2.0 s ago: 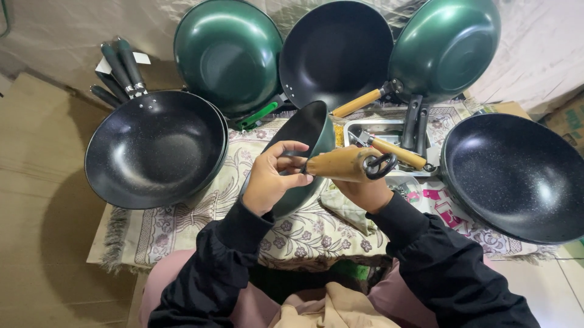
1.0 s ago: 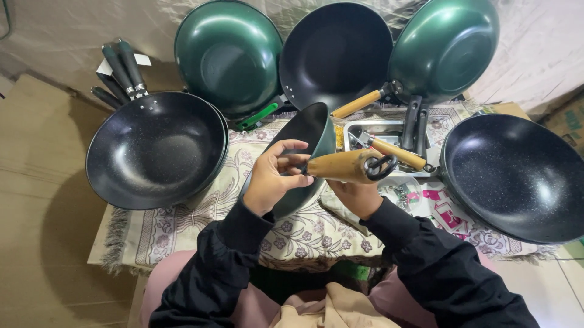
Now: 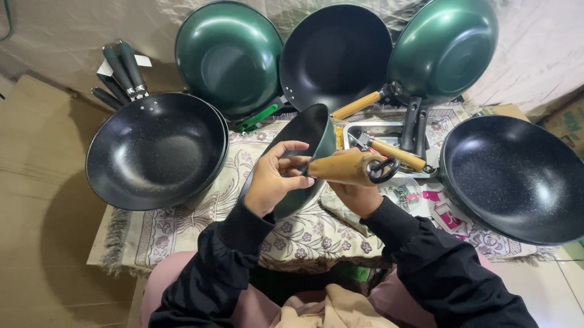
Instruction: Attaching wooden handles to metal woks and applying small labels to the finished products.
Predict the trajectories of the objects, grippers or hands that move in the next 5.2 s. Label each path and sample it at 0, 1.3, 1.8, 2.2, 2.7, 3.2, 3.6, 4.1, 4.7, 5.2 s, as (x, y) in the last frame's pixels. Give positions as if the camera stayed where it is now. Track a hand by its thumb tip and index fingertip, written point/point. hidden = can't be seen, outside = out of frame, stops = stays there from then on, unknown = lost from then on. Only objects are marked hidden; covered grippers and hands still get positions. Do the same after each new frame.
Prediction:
black and green wok with wooden handle: (294, 159) (293, 160) (292, 161) (293, 161) (293, 161) (293, 161) (293, 161) (293, 162) (289, 164) (297, 172)
left hand: (312, 183)/(306, 147) (312, 184)/(307, 148) (313, 184)/(307, 147) (313, 184)/(307, 148) (313, 184)/(308, 148) (312, 184)/(306, 147) (313, 185)/(306, 147) (313, 185)/(307, 148) (320, 189)/(315, 154) (350, 208)/(346, 175)
right hand: (328, 171)/(335, 161) (325, 169)/(332, 163) (334, 170)/(336, 163) (330, 169)/(334, 162) (327, 170)/(333, 162) (329, 168)/(336, 161) (331, 170)/(335, 161) (327, 169)/(334, 164) (322, 179)/(333, 166) (351, 182)/(355, 176)

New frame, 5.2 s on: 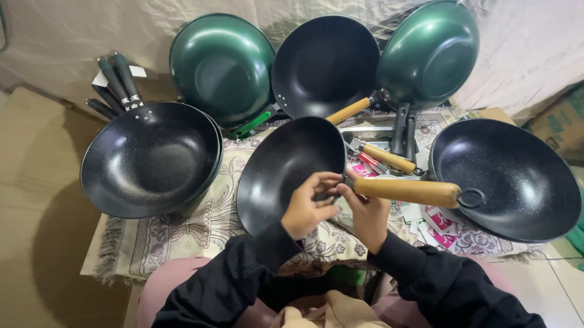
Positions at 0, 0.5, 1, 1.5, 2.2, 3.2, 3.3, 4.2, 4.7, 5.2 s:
black and green wok with wooden handle: (290, 177) (316, 183) (328, 206) (323, 218) (307, 198) (305, 179) (305, 175) (310, 178) (317, 186) (316, 169)
left hand: (342, 211)/(338, 178) (358, 241)/(364, 204) (323, 192)/(329, 177) (294, 167)/(287, 163) (261, 171)/(254, 172) (255, 171)/(257, 163) (257, 171)/(259, 161) (274, 179)/(275, 162) (308, 182)/(311, 172) (368, 172)/(366, 165)
right hand: (343, 186)/(347, 180) (368, 163)/(374, 160) (356, 161)/(356, 152) (337, 167)/(344, 155) (339, 184)/(339, 169) (346, 169)/(347, 159) (348, 167)/(349, 158) (352, 172)/(352, 158) (353, 173)/(356, 160) (372, 166)/(371, 163)

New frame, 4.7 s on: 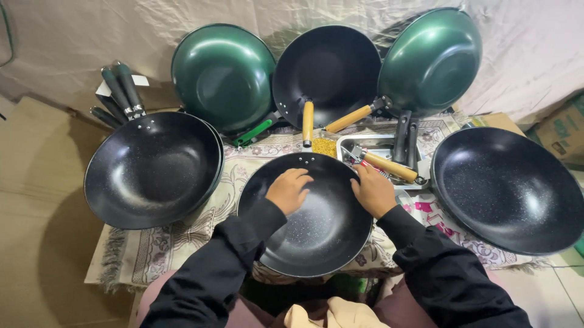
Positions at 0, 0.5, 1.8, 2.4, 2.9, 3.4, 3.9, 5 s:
black and green wok with wooden handle: (306, 214) (305, 196) (305, 196) (280, 201) (279, 196) stops
left hand: (307, 190)/(311, 180) (368, 180)/(366, 172) (358, 218)/(355, 216) (341, 180)/(336, 164) (346, 175)/(344, 171) (318, 148)/(319, 147) (318, 142)/(319, 143) (320, 134)/(320, 127)
right hand: (353, 181)/(356, 167) (372, 173)/(371, 170) (364, 180)/(363, 174) (372, 165)/(372, 165) (366, 150)/(363, 150) (328, 143)/(328, 145) (326, 142)/(328, 144) (326, 132)/(326, 130)

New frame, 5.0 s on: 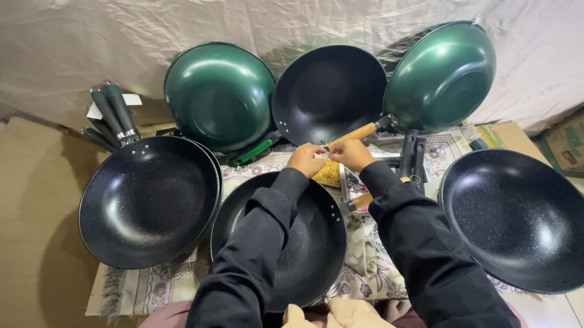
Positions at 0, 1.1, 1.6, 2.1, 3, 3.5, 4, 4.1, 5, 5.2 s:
small pink and white label: hidden hidden hidden hidden hidden hidden hidden hidden (337, 224) (318, 241)
thin gold tag chain: (327, 151) (331, 160) (360, 193) (386, 194) (419, 189) hidden hidden hidden (357, 207) (333, 225)
left hand: (324, 161)/(324, 152) (326, 158)/(327, 162) (348, 197)/(346, 203) (372, 216)/(371, 218) (419, 233)/(419, 233) (417, 233)/(419, 232) (416, 226)/(415, 226) (417, 227)/(417, 226) (341, 231)/(337, 215) (319, 244)/(319, 229)
right hand: (330, 157)/(330, 155) (338, 156)/(337, 157) (372, 187)/(373, 187) (395, 190)/(398, 193) (426, 177)/(427, 178) (429, 175)/(429, 178) (428, 173)/(429, 175) (428, 172)/(429, 174) (365, 208)/(366, 193) (337, 229)/(337, 213)

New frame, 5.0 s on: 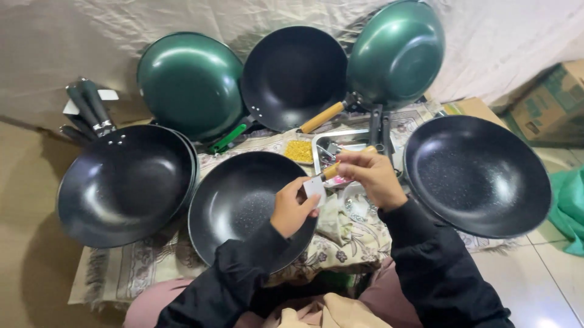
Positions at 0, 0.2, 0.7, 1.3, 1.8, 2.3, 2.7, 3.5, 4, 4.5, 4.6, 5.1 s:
small pink and white label: (315, 190) (297, 205) (293, 205) (286, 199) (284, 196) (295, 203) (299, 210) (299, 210) (300, 211) (297, 216) stops
thin gold tag chain: (330, 169) (309, 186) (296, 187) (294, 189) (289, 194) (304, 208) (300, 196) (298, 197) (298, 197) (293, 202) stops
left hand: (318, 196)/(314, 182) (297, 207)/(298, 194) (292, 207)/(292, 193) (285, 199)/(276, 197) (280, 195)/(285, 191) (291, 203)/(292, 188) (296, 207)/(298, 190) (295, 207)/(298, 192) (299, 210)/(299, 193) (295, 205)/(299, 197) (294, 205)/(298, 198) (295, 203)/(296, 202)
right hand: (337, 168)/(337, 156) (312, 189)/(311, 175) (297, 184)/(296, 178) (300, 192)/(298, 190) (294, 197)/(292, 196) (300, 194)/(298, 192) (301, 194)/(299, 192) (299, 196)/(297, 192) (299, 197)/(296, 194) (299, 198)/(295, 196) (298, 200)/(294, 198) (293, 203)/(292, 201)

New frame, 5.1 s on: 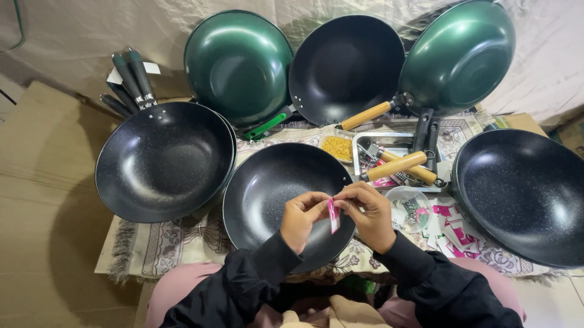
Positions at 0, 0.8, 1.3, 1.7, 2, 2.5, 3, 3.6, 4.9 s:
small pink and white label: (333, 215) (316, 197) (319, 188) (321, 195) (317, 193) (322, 191) (329, 198) (333, 201) (359, 207)
thin gold tag chain: (333, 198) (326, 194) (330, 191) (334, 191) (333, 189) (330, 191) (330, 191) (335, 194) (354, 190)
left hand: (333, 200)/(334, 198) (312, 184)/(310, 188) (306, 179)/(305, 183) (302, 179)/(303, 180) (315, 185)/(313, 187) (317, 184)/(317, 187) (313, 185)/(316, 186) (321, 190)/(321, 192) (353, 188)/(349, 189)
right hand: (336, 199)/(335, 197) (334, 202)/(336, 202) (339, 198)/(341, 196) (341, 194)/(342, 192) (344, 189)/(343, 186) (339, 194)/(338, 191) (339, 194)/(335, 194) (339, 199)/(343, 197) (352, 192)/(353, 184)

